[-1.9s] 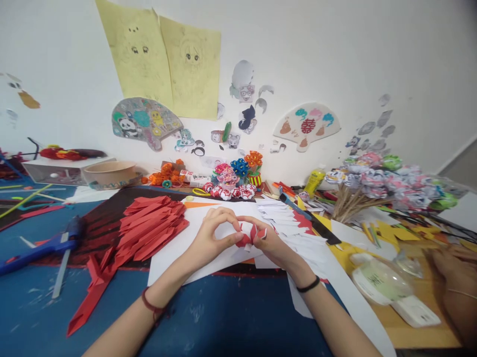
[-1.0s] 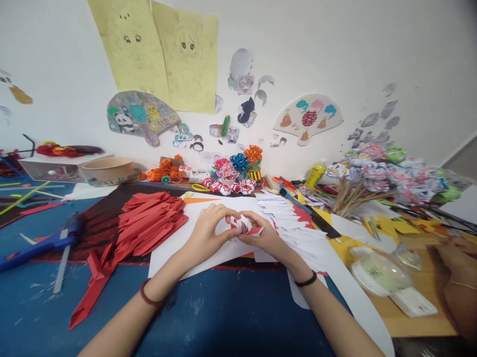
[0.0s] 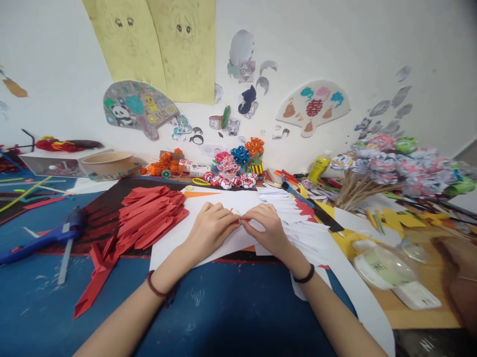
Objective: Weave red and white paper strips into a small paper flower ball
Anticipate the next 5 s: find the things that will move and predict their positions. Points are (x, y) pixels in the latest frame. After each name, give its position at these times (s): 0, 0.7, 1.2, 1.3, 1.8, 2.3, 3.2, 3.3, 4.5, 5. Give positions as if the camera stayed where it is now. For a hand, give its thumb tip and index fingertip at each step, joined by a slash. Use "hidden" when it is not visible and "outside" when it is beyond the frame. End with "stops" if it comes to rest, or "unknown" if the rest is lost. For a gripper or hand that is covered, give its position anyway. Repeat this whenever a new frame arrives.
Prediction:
red and white paper flower ball: (239, 217) (238, 214) (237, 221) (237, 220) (238, 226) (234, 220) (231, 222) (232, 222) (226, 219) (225, 215)
left hand: (238, 224)/(241, 220) (238, 222)/(240, 223) (231, 226)/(238, 229) (232, 225)/(237, 227) (234, 221)/(237, 224) (235, 217)/(234, 217) (234, 207)/(231, 213) (233, 207)/(232, 213) unknown
right hand: (244, 221)/(243, 221) (245, 223)/(240, 224) (245, 226)/(239, 233) (245, 224)/(238, 230) (250, 221)/(244, 225) stops

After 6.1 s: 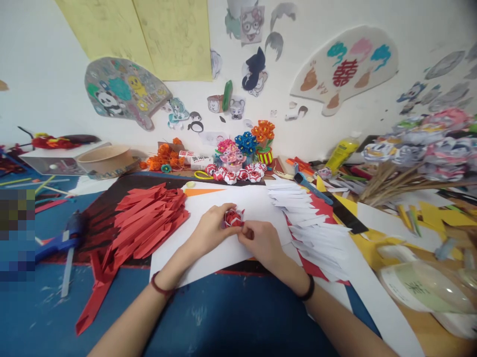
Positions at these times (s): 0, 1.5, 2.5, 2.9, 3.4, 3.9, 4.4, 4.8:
red and white paper flower ball: (233, 218) (234, 219) (234, 217) (233, 214) (236, 211) (242, 205) stops
left hand: (238, 228)/(236, 205) (235, 231)/(236, 209) (234, 229)/(237, 203) (221, 219)/(236, 198) (243, 233)/(237, 232) (235, 222)/(235, 221) (237, 222)/(241, 216) (240, 224)/(245, 217)
right hand: (242, 233)/(244, 240) (243, 225)/(235, 220) (243, 223)/(242, 208) (244, 223)/(245, 223) (250, 222)/(250, 224) (251, 217)/(251, 218) (248, 218)/(248, 214) (245, 220)/(246, 216)

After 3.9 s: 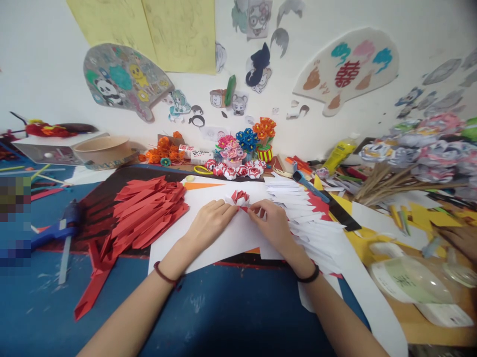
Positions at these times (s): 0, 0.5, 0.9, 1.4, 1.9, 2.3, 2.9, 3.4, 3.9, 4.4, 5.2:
left hand: (235, 215)/(235, 214) (237, 215)/(241, 209) (240, 217)/(245, 211) (241, 219)/(244, 213) (238, 215)/(242, 211) (237, 215)/(242, 211) (240, 217)/(244, 214) (239, 217)/(241, 218) (241, 219)/(242, 218) (241, 219)/(237, 224) (240, 224)/(235, 230)
right hand: (250, 211)/(251, 212) (248, 211)/(247, 208) (245, 214)/(246, 209) (247, 214)/(247, 214) (248, 215)/(244, 218) (248, 215)/(244, 217) (247, 216)/(245, 221) (249, 216)/(243, 217) (250, 217)/(245, 220) (245, 218)/(243, 223) (245, 220)/(246, 228)

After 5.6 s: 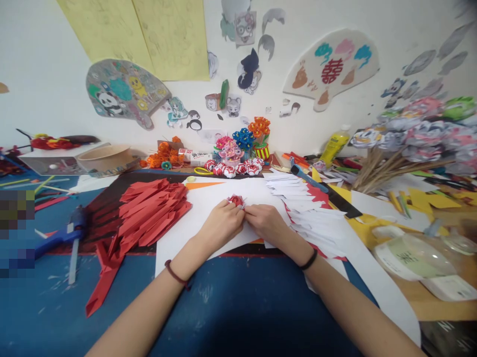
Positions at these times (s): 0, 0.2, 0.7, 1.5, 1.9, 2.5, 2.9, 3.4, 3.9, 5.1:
red and white paper flower ball: (236, 202) (236, 203) (237, 200) (237, 199) (242, 199) (245, 199) (244, 201) (245, 206) (247, 204) (249, 207)
left hand: (242, 219)/(238, 224) (242, 219)/(238, 224) (242, 213)/(240, 218) (241, 211)/(240, 214) (237, 202)/(239, 203) (244, 206)/(243, 205) (243, 206)/(242, 207) (240, 204)/(242, 208) (235, 198)/(238, 203) (240, 203)/(240, 206)
right hand: (246, 215)/(246, 222) (247, 215)/(247, 222) (250, 211)/(251, 218) (251, 207)/(249, 211) (242, 212)/(250, 211) (249, 209)/(251, 215) (249, 210)/(251, 218) (249, 210)/(250, 216) (244, 206)/(252, 186) (239, 220)/(238, 205)

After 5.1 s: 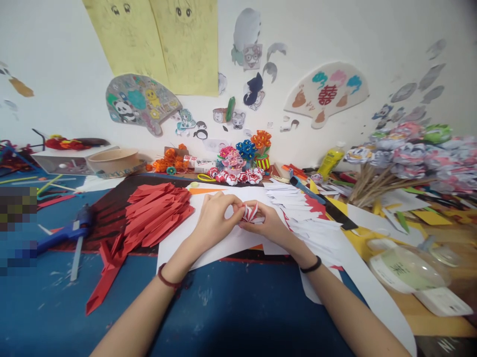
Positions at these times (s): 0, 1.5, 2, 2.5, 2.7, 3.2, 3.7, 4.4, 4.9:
left hand: (243, 208)/(242, 211) (245, 210)/(242, 212) (246, 215)/(244, 217) (247, 222)/(246, 223) (247, 218)/(245, 218) (246, 218)/(247, 217) (244, 221)/(247, 224) (249, 218)/(249, 217) (243, 219)/(249, 219)
right hand: (241, 224)/(241, 210) (251, 211)/(248, 206) (251, 213)/(253, 218) (253, 216)/(255, 224) (256, 212)/(255, 218) (256, 214)/(254, 220) (254, 215)/(256, 225) (259, 209)/(256, 216) (258, 211)/(256, 219)

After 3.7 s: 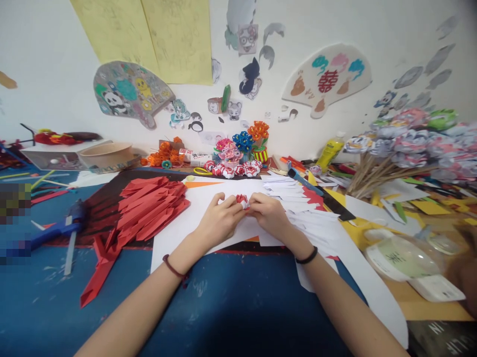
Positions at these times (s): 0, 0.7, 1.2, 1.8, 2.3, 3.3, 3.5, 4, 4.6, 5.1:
left hand: (239, 214)/(243, 216) (244, 211)/(244, 210) (237, 212)/(244, 211) (239, 210)/(243, 213) (237, 202)/(237, 204) (243, 207)/(242, 207) (243, 209)/(244, 210) (241, 200)/(239, 200) (236, 194)/(235, 200) (243, 199)/(242, 200)
right hand: (249, 207)/(251, 217) (254, 201)/(252, 208) (253, 203)/(251, 211) (251, 208)/(248, 213) (242, 205)/(245, 205) (246, 205)/(247, 206) (247, 206)/(247, 211) (241, 207)/(246, 183) (243, 211)/(242, 185) (248, 197)/(240, 194)

